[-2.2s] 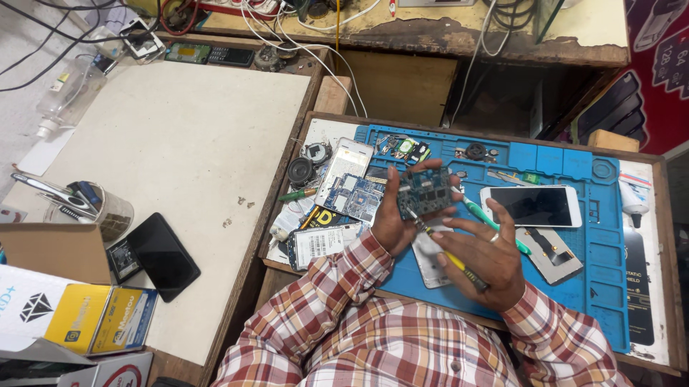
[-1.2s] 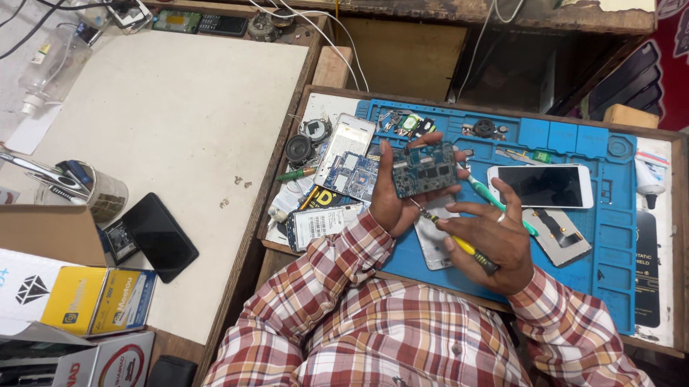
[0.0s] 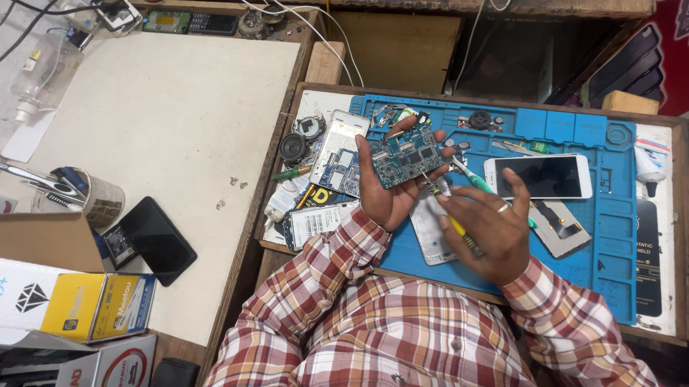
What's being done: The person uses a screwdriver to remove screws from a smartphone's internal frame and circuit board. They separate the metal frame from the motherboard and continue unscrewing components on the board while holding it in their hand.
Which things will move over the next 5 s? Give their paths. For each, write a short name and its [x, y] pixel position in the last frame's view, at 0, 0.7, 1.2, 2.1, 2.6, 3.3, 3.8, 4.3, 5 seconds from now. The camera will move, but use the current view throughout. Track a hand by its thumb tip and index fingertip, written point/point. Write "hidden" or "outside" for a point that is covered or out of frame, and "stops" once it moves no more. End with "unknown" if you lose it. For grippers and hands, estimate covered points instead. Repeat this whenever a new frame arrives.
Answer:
blue-green circuit board: [407, 156] [420, 161] [417, 160] [412, 163] [405, 161] [405, 159] [432, 178] [424, 171] [432, 178]
yellow and black screwdriver: [453, 219] [492, 205] [490, 206] [453, 221] [459, 225] [450, 235] stops
left hand: [354, 138]/[413, 118] [369, 135]/[432, 123] [367, 133]/[430, 121] [380, 159]/[418, 131] [381, 164]/[398, 124] [385, 165]/[401, 120] [396, 166]/[448, 144] [384, 145]/[441, 137] [395, 146]/[453, 144]
right hand: [446, 219]/[442, 203] [479, 202]/[477, 187] [478, 205]/[476, 192] [443, 218]/[443, 206] [450, 221]/[447, 214] [439, 233]/[434, 218] [441, 233]/[439, 214] [439, 231]/[438, 214] [437, 230]/[435, 211]

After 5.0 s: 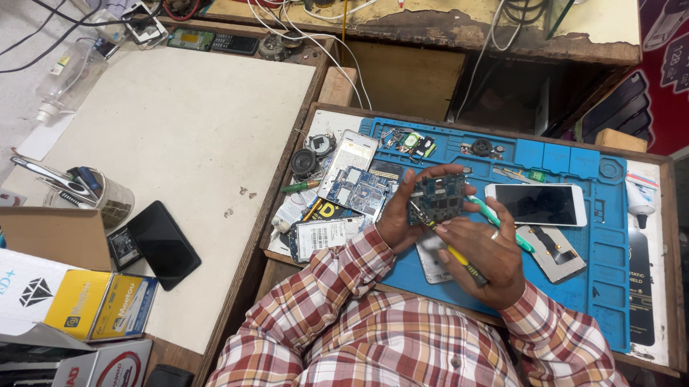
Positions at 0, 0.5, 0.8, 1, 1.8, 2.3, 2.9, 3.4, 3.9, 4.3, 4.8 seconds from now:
blue-green circuit board: [437, 200] [420, 188] [426, 191] [416, 185] [406, 178] stops
yellow and black screwdriver: [454, 253] [450, 258] [449, 253] [458, 245] [466, 228] [449, 242] [459, 238] [464, 245] [498, 226] [499, 224] [490, 236]
left hand: [403, 169]/[457, 169] [381, 155]/[437, 154] [387, 159]/[445, 158] [378, 155]/[431, 150] [363, 153]/[416, 143] [363, 155]/[422, 143] [362, 156]/[424, 144] [365, 157]/[435, 149] [365, 157]/[435, 152] [363, 157]/[437, 152] [359, 158]/[433, 151]
right hand: [440, 250]/[439, 232] [440, 253]/[435, 239] [439, 254]/[433, 239] [448, 246]/[441, 234] [453, 231]/[453, 207] [439, 242]/[437, 219] [442, 240]/[441, 223] [454, 247]/[446, 229] [487, 225]/[477, 211] [491, 221]/[483, 209] [476, 229]/[468, 223]

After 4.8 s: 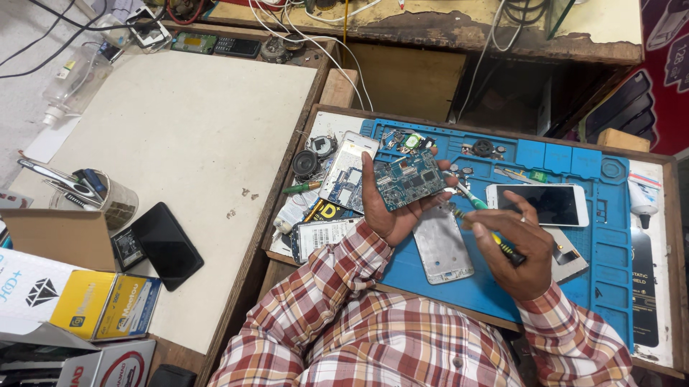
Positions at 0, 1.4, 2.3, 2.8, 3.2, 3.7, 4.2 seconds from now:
blue-green circuit board: [410, 180] [432, 202] [438, 196] [420, 181] [440, 198] [426, 191] [424, 191]
yellow and black screwdriver: [490, 234] [494, 223] [471, 237] [453, 255] [466, 248] [461, 251] [456, 254]
left hand: [359, 157]/[432, 150] [397, 171]/[456, 168] [427, 212]/[455, 160] [395, 175]/[422, 145] [412, 190]/[459, 168] [389, 170]/[445, 155] [380, 165]/[450, 156]
right hand: [476, 227]/[468, 221] [480, 222]/[479, 208] [458, 239]/[458, 219] [441, 257]/[434, 243] [455, 248]/[451, 231] [450, 251]/[443, 236] [444, 255]/[436, 240]

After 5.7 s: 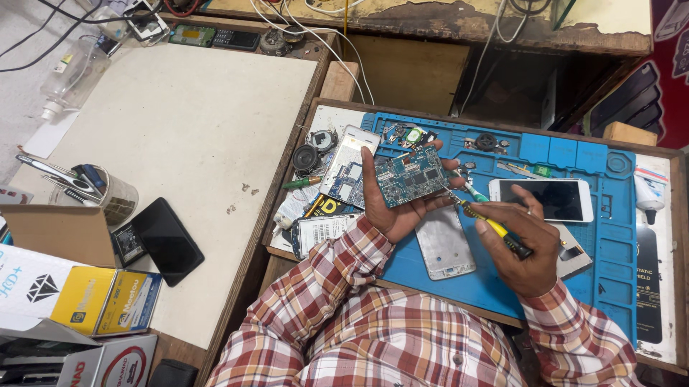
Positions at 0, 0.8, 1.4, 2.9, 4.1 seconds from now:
blue-green circuit board: [411, 176] [410, 176] [412, 178] [412, 173] [424, 187]
yellow and black screwdriver: [493, 224] [488, 229] [473, 239] [469, 253] [496, 226]
left hand: [357, 152]/[437, 143] [354, 152]/[433, 142] [356, 156]/[434, 142] [410, 186]/[408, 133] [373, 158]/[453, 160]
right hand: [480, 225]/[475, 210] [475, 228]/[471, 213] [460, 237]/[457, 221] [461, 247]/[453, 238] [483, 226]/[487, 210]

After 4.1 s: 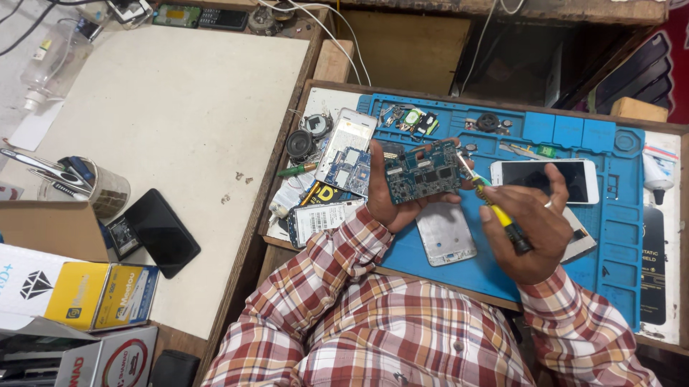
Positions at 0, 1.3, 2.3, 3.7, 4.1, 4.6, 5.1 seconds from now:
blue-green circuit board: [422, 172] [444, 181] [448, 192] [459, 218] [407, 172] [415, 175] [413, 168]
yellow and black screwdriver: [496, 211] [506, 211] [536, 204] [542, 191] [543, 205] [480, 207] [460, 224]
left hand: [368, 143]/[452, 143] [426, 196]/[460, 147] [433, 212]/[473, 170] [476, 239]/[479, 184] [381, 144]/[431, 128] [371, 144]/[444, 135] [365, 146]/[431, 129]
right hand: [483, 211]/[487, 195] [492, 205]/[492, 195] [540, 202]/[527, 201] [580, 172]/[545, 195] [552, 206]/[541, 194] [471, 214]/[474, 191] [455, 230]/[453, 209]

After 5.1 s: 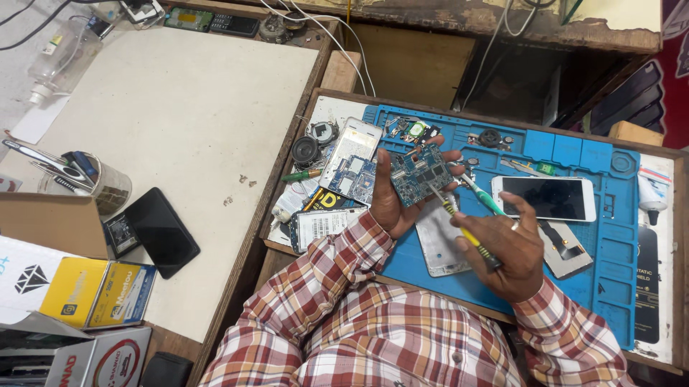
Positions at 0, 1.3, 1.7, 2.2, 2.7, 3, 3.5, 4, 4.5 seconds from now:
blue-green circuit board: [420, 175] [435, 184] [429, 176] [420, 173] [417, 175] [429, 183] [426, 180] [427, 182] [421, 178]
yellow and black screwdriver: [466, 232] [478, 220] [465, 238] [452, 245] [452, 244] [457, 237] [455, 236] [455, 236] [469, 222]
left hand: [374, 151]/[439, 137] [403, 168]/[461, 148] [413, 170]/[443, 138] [385, 155]/[434, 137] [377, 152]/[436, 137] [391, 159]/[457, 146] [380, 154]/[452, 144] [380, 156]/[455, 147] [371, 154]/[449, 141]
right hand: [460, 238]/[459, 218] [473, 225]/[469, 206] [458, 242]/[453, 224] [446, 248]/[443, 234] [446, 246]/[442, 231] [452, 242]/[448, 225] [449, 243]/[444, 227] [449, 243]/[445, 224] [461, 227]/[459, 210]

